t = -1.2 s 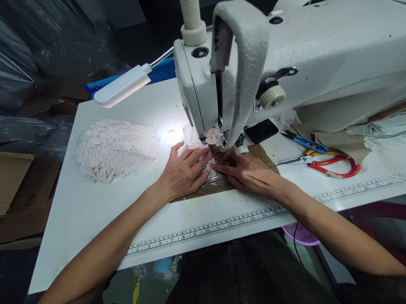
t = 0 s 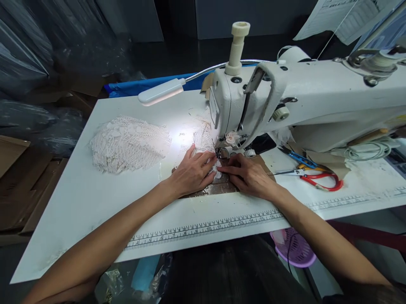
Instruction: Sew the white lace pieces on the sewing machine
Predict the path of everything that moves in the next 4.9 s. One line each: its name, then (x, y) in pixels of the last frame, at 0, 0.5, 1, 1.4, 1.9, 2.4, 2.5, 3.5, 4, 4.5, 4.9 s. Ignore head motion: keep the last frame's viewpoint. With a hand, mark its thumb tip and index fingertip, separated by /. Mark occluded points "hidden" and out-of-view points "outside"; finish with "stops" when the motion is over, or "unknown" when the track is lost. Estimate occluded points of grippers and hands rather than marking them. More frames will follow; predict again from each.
left hand: (216, 174)/(219, 162) (216, 174)/(220, 163) (216, 173)/(221, 162) (216, 174)/(221, 162) (216, 173)/(220, 162) (216, 174)/(220, 165) (216, 173)/(220, 164) (212, 171)/(216, 166) (213, 163)/(216, 164) (215, 168)/(217, 169) (216, 168)/(218, 169)
right hand: (230, 177)/(219, 171) (230, 177)/(219, 171) (229, 177)/(219, 172) (230, 177)/(219, 172) (230, 177)/(218, 172) (230, 177)/(218, 172) (230, 177)/(218, 171) (236, 166)/(229, 161) (228, 178)/(218, 168) (230, 177)/(219, 171) (232, 170)/(220, 166)

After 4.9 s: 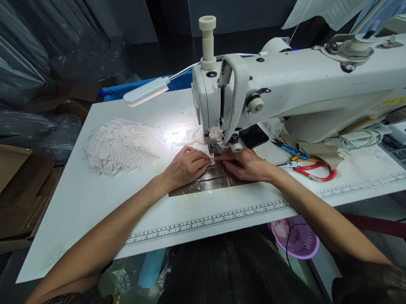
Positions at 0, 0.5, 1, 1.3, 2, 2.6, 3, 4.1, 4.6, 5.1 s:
blue thread snips: (292, 150) (292, 150) (292, 150) (287, 147) (219, 150) (213, 153) (218, 151) (240, 185) (220, 164) (244, 179)
left hand: (208, 165)/(210, 166) (208, 164)/(210, 165) (207, 167)/(214, 168) (212, 163)/(211, 159) (206, 157)/(203, 146) (205, 156)/(202, 143) (205, 156)/(200, 141) (204, 160)/(202, 160) (199, 168)/(199, 167) (207, 161)/(207, 162)
right hand: (224, 166)/(212, 163) (225, 166)/(212, 159) (262, 153)/(250, 148) (289, 150)/(288, 147) (216, 155)/(221, 159) (208, 154)/(214, 155) (216, 155)/(221, 154) (231, 189)/(234, 183) (218, 160)/(216, 156) (240, 191)/(233, 176)

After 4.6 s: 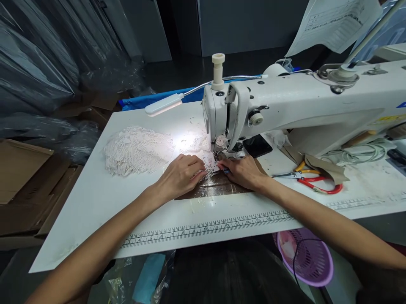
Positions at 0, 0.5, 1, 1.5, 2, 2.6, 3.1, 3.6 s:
white lace piece: (202, 152) (202, 149) (200, 147) (201, 148) (202, 149) (203, 146) (202, 144) (200, 142)
blue thread snips: (225, 171) (248, 186) stops
left hand: (205, 172)/(205, 172) (213, 167)/(213, 168) (213, 169)/(215, 170) (213, 169)/(215, 169) (213, 170)/(213, 172) (212, 177)/(215, 170) (212, 176)/(214, 166) (213, 176)/(216, 160)
right hand: (223, 167)/(221, 163) (243, 197)/(238, 182) (229, 164)/(220, 163) (227, 170)/(217, 165) (228, 171)/(217, 167) (225, 171)/(216, 166) (225, 170)/(217, 166) (229, 155)/(229, 161)

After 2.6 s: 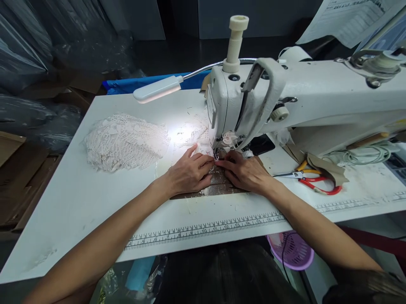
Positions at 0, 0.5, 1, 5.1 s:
left hand: (212, 176)/(215, 168) (211, 175)/(214, 164) (213, 174)/(215, 158) (167, 171)/(164, 171)
right hand: (225, 170)/(216, 164) (225, 169)/(216, 164) (231, 152)/(229, 158) unknown

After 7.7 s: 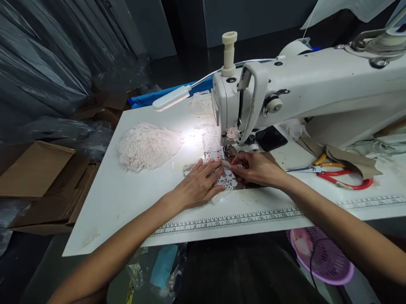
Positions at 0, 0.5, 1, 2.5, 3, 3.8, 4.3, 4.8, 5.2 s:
white lace piece: (219, 179) (210, 175) hidden (213, 175) (215, 174) (231, 180) stops
white lace piece: hidden hidden hidden (161, 192) (184, 194) (207, 197) (209, 193) stops
left hand: (223, 188)/(227, 172) (180, 157)/(176, 154) (163, 147)/(162, 151) (177, 194)/(181, 193) (194, 176)/(193, 174) (241, 174)/(244, 172) (240, 173)/(234, 151) (238, 169)/(232, 149) (239, 173)/(232, 150)

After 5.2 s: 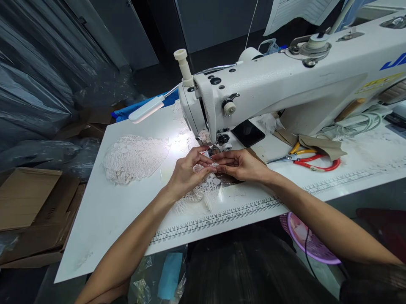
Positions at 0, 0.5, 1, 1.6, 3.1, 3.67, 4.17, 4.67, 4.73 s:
white lace piece: (213, 180) (212, 180) (211, 180) (211, 181) (211, 180) (199, 178) stops
white lace piece: (193, 196) (192, 196) (192, 195) (192, 196) (195, 197) (171, 212) (154, 211) stops
left hand: (219, 172)/(211, 151) (216, 169)/(212, 153) (217, 168)/(209, 154) (216, 168)/(210, 154) (213, 167)/(212, 158) (166, 184)/(169, 171) (195, 165)/(205, 161) (196, 146)/(199, 146) (200, 156)/(203, 156)
right hand: (216, 171)/(209, 161) (216, 170)/(211, 162) (217, 166)/(209, 162) (216, 169)/(212, 166) (216, 168)/(218, 167) (220, 164)/(221, 166) (216, 168)/(217, 168) (218, 165)/(222, 170) (217, 167)/(220, 170)

